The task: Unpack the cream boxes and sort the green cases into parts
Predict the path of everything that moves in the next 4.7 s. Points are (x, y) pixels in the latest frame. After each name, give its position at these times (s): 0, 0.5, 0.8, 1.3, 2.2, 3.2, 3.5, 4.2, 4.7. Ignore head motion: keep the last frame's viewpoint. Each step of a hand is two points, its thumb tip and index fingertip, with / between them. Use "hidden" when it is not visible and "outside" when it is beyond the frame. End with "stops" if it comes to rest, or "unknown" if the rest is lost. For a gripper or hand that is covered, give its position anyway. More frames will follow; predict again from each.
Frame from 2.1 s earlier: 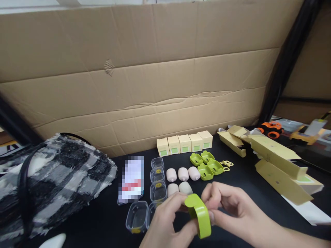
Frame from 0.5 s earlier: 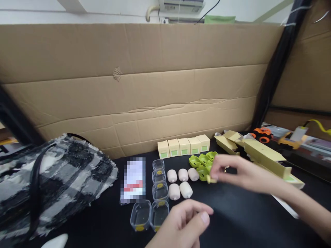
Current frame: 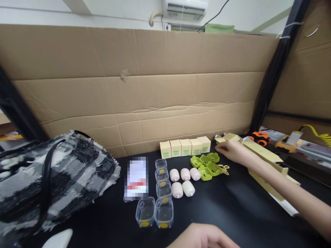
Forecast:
cream box: (205, 145) (210, 133) (196, 189) (190, 185) (184, 169) (225, 207) (221, 208) (212, 141) (216, 139)
green case lid: hidden hidden hidden hidden (219, 158) (206, 166) (177, 154) (187, 169) (195, 181)
clear case base: hidden hidden hidden hidden (219, 165) (203, 173) (182, 164) (189, 181) (187, 189)
yellow loop handle: hidden hidden hidden hidden hidden (211, 157) (175, 145) (186, 159) (201, 175)
right hand: (214, 151)/(213, 149) (208, 137)/(205, 130) (199, 194)/(192, 173) (219, 206)/(215, 192) (222, 149)/(221, 158) (218, 153)/(211, 154) (228, 220)/(224, 210) (207, 137)/(204, 133) (206, 175)/(198, 173)

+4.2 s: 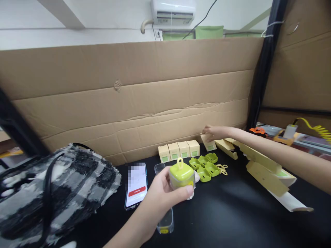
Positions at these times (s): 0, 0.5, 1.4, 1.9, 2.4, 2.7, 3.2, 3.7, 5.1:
cream box: (208, 142) (207, 142) (196, 140) (192, 168) (190, 163) (201, 163) (200, 178) (195, 177) (209, 128)
green case lid: (182, 173) (191, 185) (207, 219) stops
clear case base: (182, 186) (183, 193) (205, 227) stops
yellow loop handle: (180, 163) (197, 178) (207, 212) stops
left hand: (197, 187)/(189, 173) (196, 198)/(191, 179) (195, 184)/(181, 159) (183, 179)/(177, 158) (177, 170)/(169, 169) (194, 191)/(183, 173) (193, 204)/(190, 167) (188, 188)/(197, 170) (188, 179)/(187, 172)
right hand: (203, 138)/(201, 134) (200, 177)/(193, 176) (214, 132)/(215, 131) (213, 167)/(219, 168) (209, 158)/(208, 147) (203, 166)/(195, 158) (202, 184)/(193, 167) (200, 184)/(195, 169) (211, 121)/(212, 115)

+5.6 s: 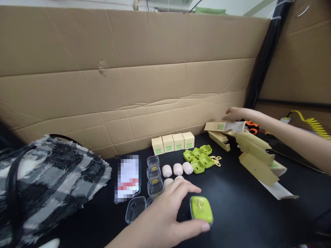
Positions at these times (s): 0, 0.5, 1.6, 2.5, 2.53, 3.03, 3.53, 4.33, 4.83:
green case lid: (201, 209) (194, 205) (195, 174) (196, 194) (197, 194) (201, 210) (203, 208) (207, 157) (209, 158)
clear case base: (201, 221) (195, 217) (175, 203) stops
pale pink egg-shaped insert: hidden hidden (192, 182) (191, 201) (191, 202) (199, 221) (198, 221) (170, 148) (165, 160)
yellow loop handle: (201, 204) (193, 199) (201, 166) (200, 182) (200, 183) (201, 186) (203, 190) (209, 157) (211, 158)
left hand: (209, 229)/(204, 197) (196, 221)/(193, 199) (173, 215)/(178, 196) (213, 214)/(197, 180) (212, 214)/(197, 177) (219, 242)/(187, 170) (213, 235)/(177, 172) (171, 155)/(170, 143) (169, 160)/(169, 154)
right hand: (220, 110)/(221, 109) (199, 197)/(201, 190) (202, 166)/(198, 170) (205, 218)/(200, 193) (205, 218)/(201, 193) (212, 223)/(191, 213) (212, 234)/(195, 210) (210, 161)/(207, 149) (213, 164)/(208, 150)

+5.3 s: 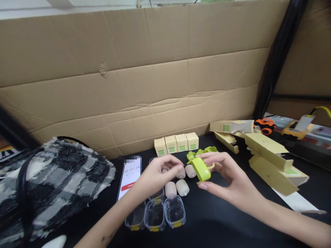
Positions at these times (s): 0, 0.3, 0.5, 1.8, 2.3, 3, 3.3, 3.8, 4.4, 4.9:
green case lid: (201, 169) (189, 177) (191, 184) (192, 187) (196, 193) (205, 176) (185, 155) (181, 159) stops
yellow loop handle: (211, 166) (196, 174) (199, 181) (197, 182) (189, 177) (178, 171) (172, 171) (181, 180) (219, 159) (218, 164)
left hand: (181, 165)/(183, 167) (196, 184)/(194, 178) (194, 192)/(200, 187) (190, 192)/(197, 189) (203, 199)/(204, 194) (181, 173)/(178, 174) (178, 172)/(174, 173) (185, 180)/(183, 184) (185, 189)/(189, 198) (194, 203)/(195, 214)
right hand: (200, 184)/(204, 165) (203, 180)/(195, 168) (198, 184)/(203, 183) (198, 191)/(193, 182) (204, 193)/(207, 202) (207, 183)/(214, 181) (183, 159)/(179, 152) (186, 170)/(181, 167) (213, 153)/(212, 151) (188, 139)/(186, 134)

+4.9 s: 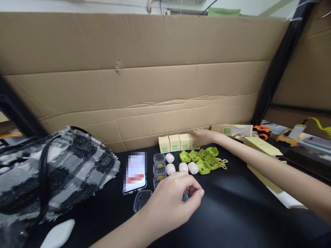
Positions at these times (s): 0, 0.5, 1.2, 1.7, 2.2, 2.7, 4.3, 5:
cream box: (195, 141) (195, 141) (189, 172) (184, 162) (192, 168) (174, 150) (205, 120) (245, 126)
green case lid: hidden hidden hidden hidden hidden (217, 159) (205, 183) (205, 183)
clear case base: hidden hidden hidden hidden hidden (214, 168) (206, 192) (206, 192)
left hand: (200, 191)/(201, 201) (194, 183)/(197, 188) (197, 191)/(190, 155) (179, 178)/(183, 157) (189, 185)/(196, 182) (171, 161)/(168, 148) (178, 151)/(165, 143) (184, 157)/(180, 154)
right hand: (191, 138)/(189, 134) (194, 137)/(192, 133) (198, 177)/(192, 161) (205, 190)/(209, 180) (200, 176)/(193, 173) (215, 152)/(218, 157) (210, 114)/(207, 111) (253, 115)/(247, 120)

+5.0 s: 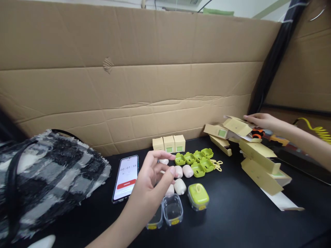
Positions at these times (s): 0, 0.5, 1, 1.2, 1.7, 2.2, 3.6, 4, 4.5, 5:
green case lid: (198, 193) (198, 193) (195, 201) (193, 201) (210, 168) (201, 199) (200, 210) (201, 206) (220, 159) (214, 169)
clear case base: (199, 204) (199, 204) (195, 213) (193, 212) (193, 202) hidden hidden hidden (193, 201) (193, 201)
pale pink egg-shaped insert: hidden hidden hidden hidden (207, 177) (195, 211) (197, 226) (196, 224) (169, 157) (171, 162)
left hand: (175, 164)/(172, 161) (181, 174)/(180, 171) (207, 233)/(194, 175) (199, 218)/(194, 176) (194, 218)/(190, 177) (189, 179)/(208, 205) (219, 245)/(193, 169) outside/(193, 179) (172, 163)/(169, 155) (173, 165)/(177, 162)
right hand: (246, 116)/(241, 121) (222, 141)/(219, 137) (196, 196)/(197, 200) (193, 198)/(194, 202) (216, 162)/(214, 166) (210, 189)/(206, 192) (205, 245)/(193, 209) (207, 237)/(198, 198) (223, 167)/(220, 152) (213, 181)/(210, 163)

